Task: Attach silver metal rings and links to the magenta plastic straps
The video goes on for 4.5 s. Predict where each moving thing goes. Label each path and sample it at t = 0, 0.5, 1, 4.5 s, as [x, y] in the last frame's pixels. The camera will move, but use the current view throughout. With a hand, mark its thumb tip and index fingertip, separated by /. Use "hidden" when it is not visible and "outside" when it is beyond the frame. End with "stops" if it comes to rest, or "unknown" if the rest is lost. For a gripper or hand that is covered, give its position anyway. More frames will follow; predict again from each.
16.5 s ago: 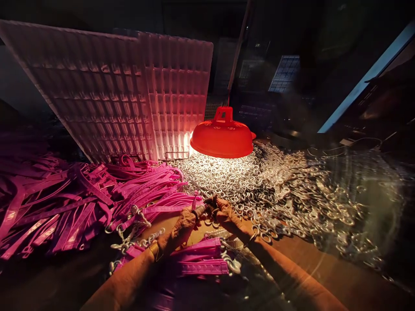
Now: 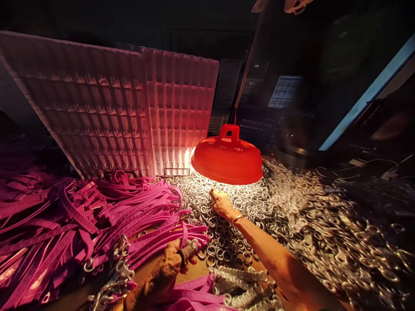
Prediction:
magenta plastic strap: hidden hidden [199, 250] outside
silver metal ring: [212, 193] [219, 222] [211, 255] hidden
right hand: [217, 203]/[210, 197] [218, 225]/[216, 224] [210, 260]/[205, 247] unknown

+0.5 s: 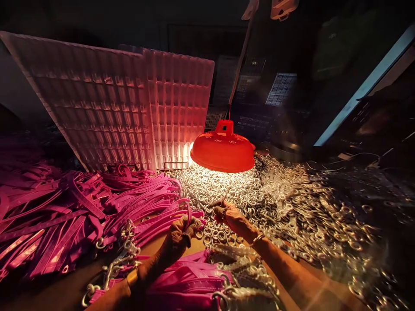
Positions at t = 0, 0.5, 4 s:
magenta plastic strap: hidden [197, 226] outside
silver metal ring: [214, 206] [207, 230] hidden
right hand: [213, 208]/[212, 208] [205, 233]/[201, 225] unknown

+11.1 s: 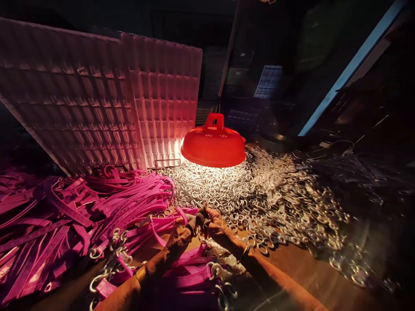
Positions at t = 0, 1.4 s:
silver metal link with ring: [200, 219] [217, 209]
right hand: [197, 214]/[200, 221] [215, 205]/[214, 210]

